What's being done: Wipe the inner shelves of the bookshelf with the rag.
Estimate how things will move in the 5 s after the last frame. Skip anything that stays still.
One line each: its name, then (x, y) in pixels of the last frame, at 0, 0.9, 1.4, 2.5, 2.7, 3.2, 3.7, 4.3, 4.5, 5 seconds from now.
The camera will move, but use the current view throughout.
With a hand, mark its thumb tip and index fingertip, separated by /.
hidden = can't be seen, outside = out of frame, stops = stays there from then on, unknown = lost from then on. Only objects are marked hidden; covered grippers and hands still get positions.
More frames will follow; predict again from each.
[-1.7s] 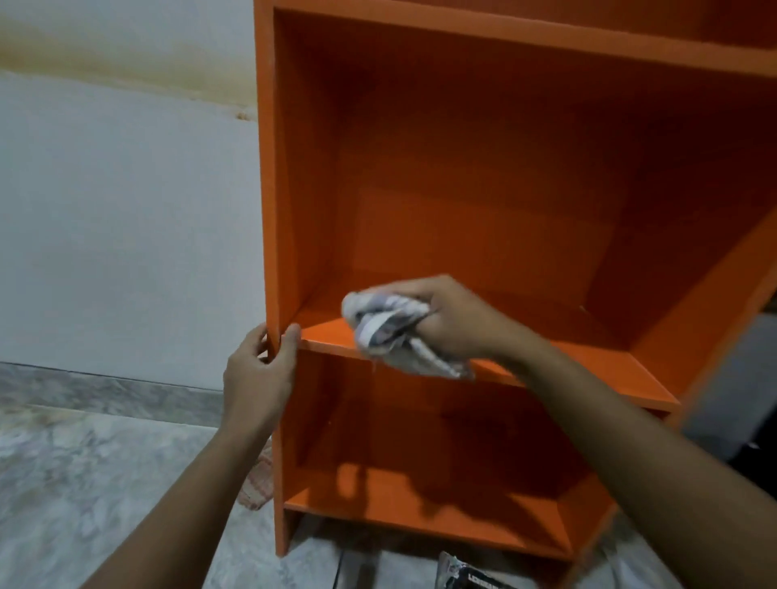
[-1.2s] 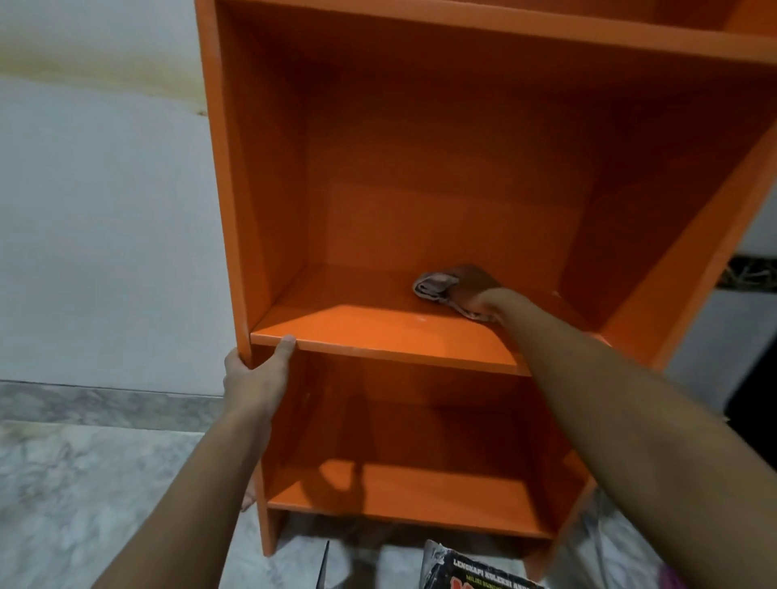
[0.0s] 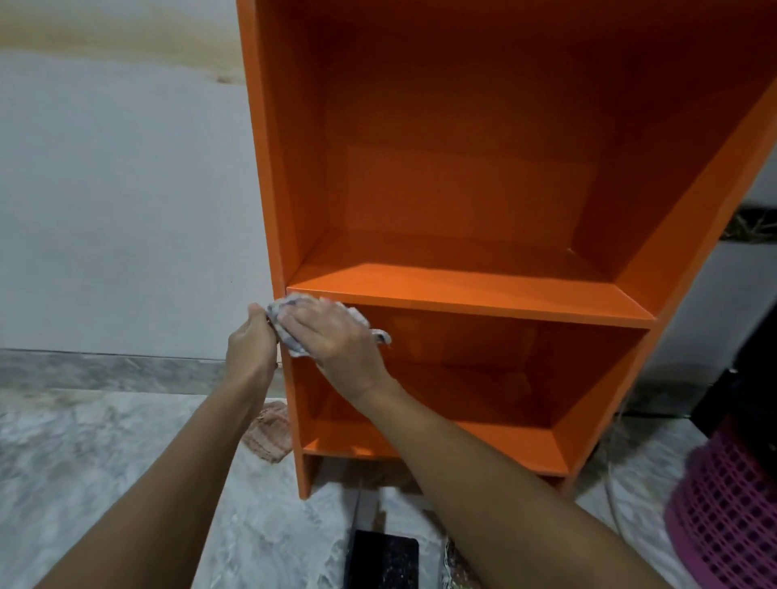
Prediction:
white and grey striped rag: (295, 319) (382, 383) (339, 365) (395, 369) (380, 407) (425, 377) (428, 441) (479, 374) (479, 392) (479, 450)
left hand: (250, 304)/(282, 309) (298, 391)/(296, 380) (299, 400)/(299, 403) (333, 451)/(330, 461) (334, 453)/(333, 461) (355, 455)/(354, 455) (359, 446)/(356, 447) (399, 455)/(386, 458) (399, 454)/(387, 455) (412, 453)/(408, 463)
right hand: (309, 330)/(289, 310) (393, 380)/(374, 366) (350, 371)/(338, 352) (407, 377)/(391, 370) (393, 410)/(371, 393) (436, 379)/(425, 373) (454, 449)/(418, 431) (498, 373)/(481, 364) (491, 392)/(475, 387) (504, 459)/(471, 431)

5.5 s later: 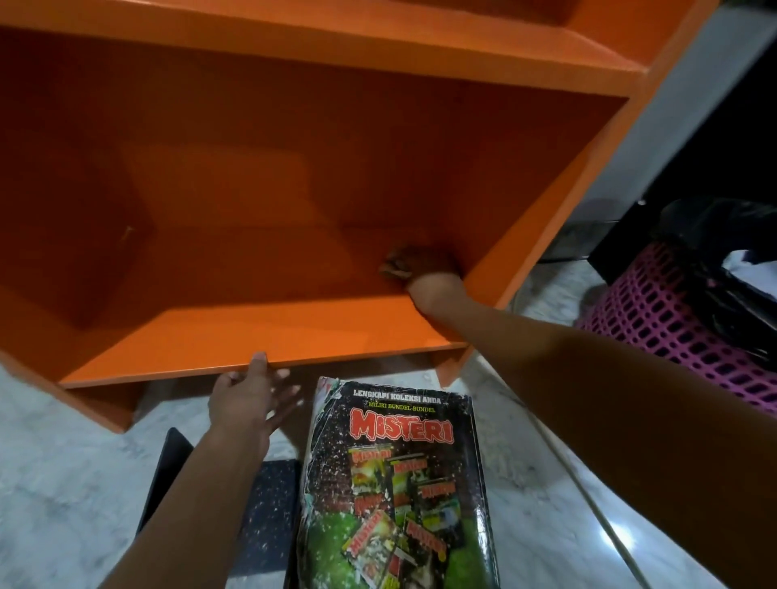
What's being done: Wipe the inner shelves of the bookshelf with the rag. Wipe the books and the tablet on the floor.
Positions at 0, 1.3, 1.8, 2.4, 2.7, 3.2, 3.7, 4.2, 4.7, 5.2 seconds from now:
white and grey striped rag: (398, 267) (448, 498) outside (329, 574) (430, 528) (279, 559) (467, 448) (409, 433) (296, 456) (438, 386)
Misteri magazine: (395, 498) outside (406, 588) outside outside outside outside outside outside outside
left hand: (263, 356)/(261, 362) outside outside outside outside outside outside outside outside outside
right hand: (404, 275)/(397, 263) (468, 518)/(461, 449) outside outside/(357, 536) (443, 557)/(459, 508) (307, 586)/(292, 512) (477, 479)/(488, 428) (418, 464)/(417, 411) (327, 483)/(292, 436) (451, 397)/(449, 379)

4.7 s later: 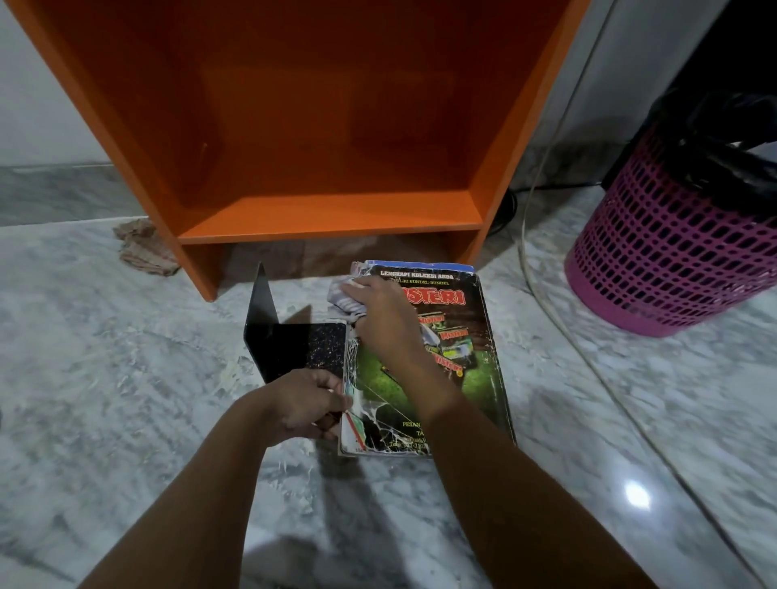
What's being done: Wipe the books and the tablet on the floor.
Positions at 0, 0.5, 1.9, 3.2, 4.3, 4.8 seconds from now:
white and grey striped rag: (347, 294) (456, 254) (481, 310) (473, 282) (368, 292) (455, 295)
Misteri magazine: (431, 358) (417, 361) (407, 303) (405, 360) (421, 367) (407, 362)
left hand: (350, 402)/(342, 401) (347, 406)/(339, 402) (381, 239)/(368, 257) (340, 335)/(323, 325) (351, 356)/(352, 366) (347, 347)/(349, 356)
right hand: (371, 315)/(344, 280) (466, 260)/(464, 249) (491, 315)/(486, 284) (485, 297)/(483, 259) (380, 310)/(370, 272) (456, 306)/(462, 271)

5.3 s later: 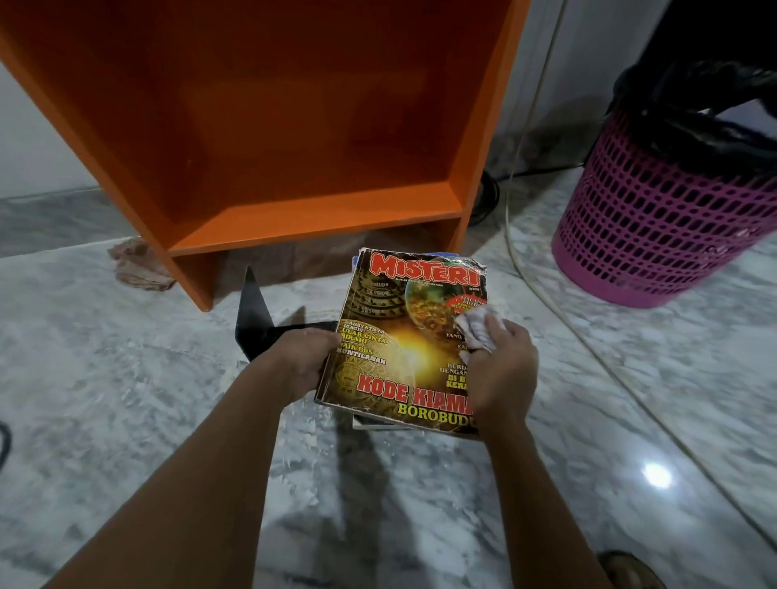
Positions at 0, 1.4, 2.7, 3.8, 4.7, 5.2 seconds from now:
white and grey striped rag: (475, 328) (490, 269) outside outside outside outside
Misteri magazine: (404, 342) (410, 350) outside outside outside outside
left hand: (338, 340)/(349, 345) (345, 349)/(346, 354) outside outside outside outside
right hand: (471, 351)/(495, 313) (498, 283)/(501, 260) outside outside outside outside

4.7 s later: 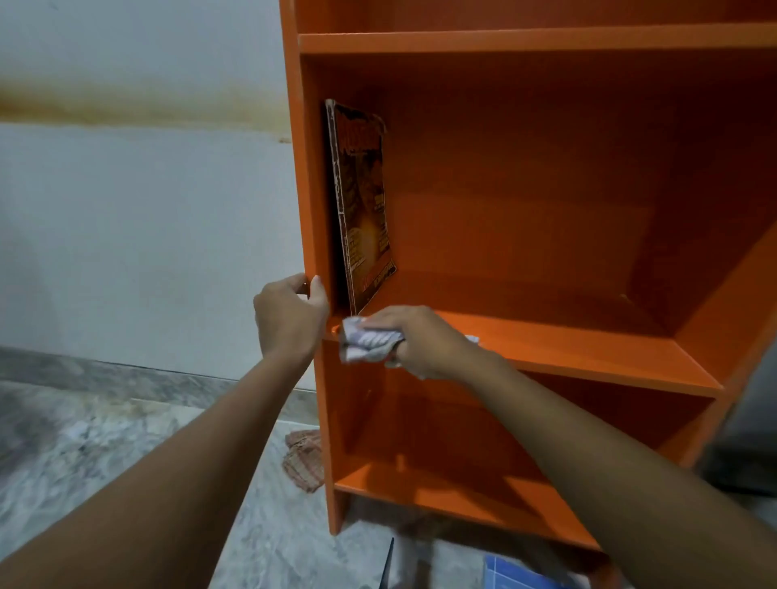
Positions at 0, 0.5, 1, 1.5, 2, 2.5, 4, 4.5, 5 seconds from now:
white and grey striped rag: (369, 342) (419, 311) (541, 270) (463, 302) (459, 449) outside (530, 588) outside outside
blue math textbook: (522, 576) (522, 576) (522, 576) (522, 576) (522, 576) (522, 576) outside outside outside
left hand: (311, 272)/(317, 276) (316, 271)/(307, 269) (314, 285)/(307, 285) (315, 287)/(313, 294) (343, 316)/(319, 307) outside/(463, 588) outside outside outside
right hand: (395, 350)/(359, 326) (435, 314)/(417, 296) (549, 275)/(529, 259) (471, 306)/(455, 294) (481, 453)/(444, 425) outside outside/(534, 565) outside outside

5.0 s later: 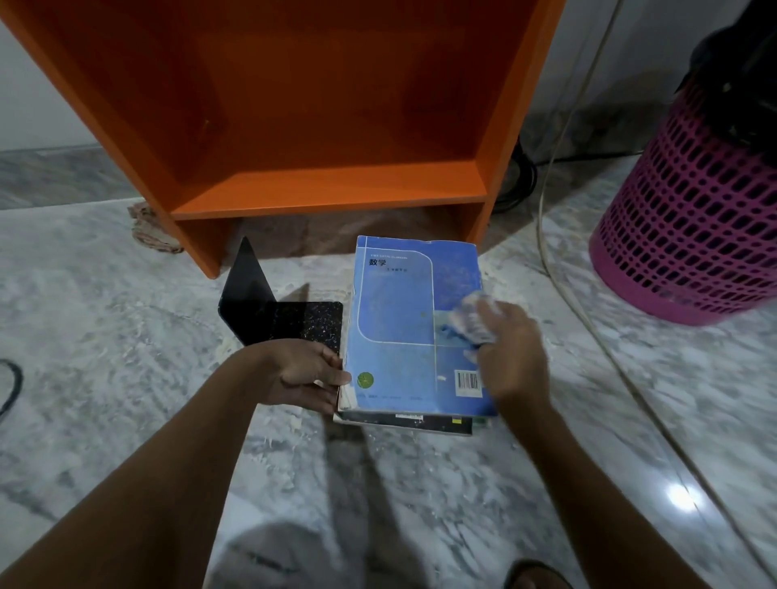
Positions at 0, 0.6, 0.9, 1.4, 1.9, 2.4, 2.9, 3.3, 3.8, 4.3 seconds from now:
white and grey striped rag: (470, 318) (477, 296) (450, 303) (439, 282) (498, 232) (464, 264) (479, 254) (370, 282) (477, 252) (467, 263)
blue math textbook: (415, 328) (418, 327) (411, 329) (375, 284) (407, 306) (421, 333) stops
left hand: (348, 384)/(340, 375) (350, 378)/(351, 379) (358, 338)/(345, 354) (349, 248)/(328, 269) (477, 345)/(478, 328) (354, 309)/(344, 310) (350, 331)/(341, 344) stops
right hand: (478, 332)/(475, 301) (487, 324)/(486, 275) (472, 332)/(458, 280) (461, 292)/(443, 253) (512, 232)/(498, 187) (483, 280)/(471, 245) (493, 268)/(485, 250) (393, 279)/(362, 251) (491, 280)/(487, 230) (475, 274)/(475, 254)

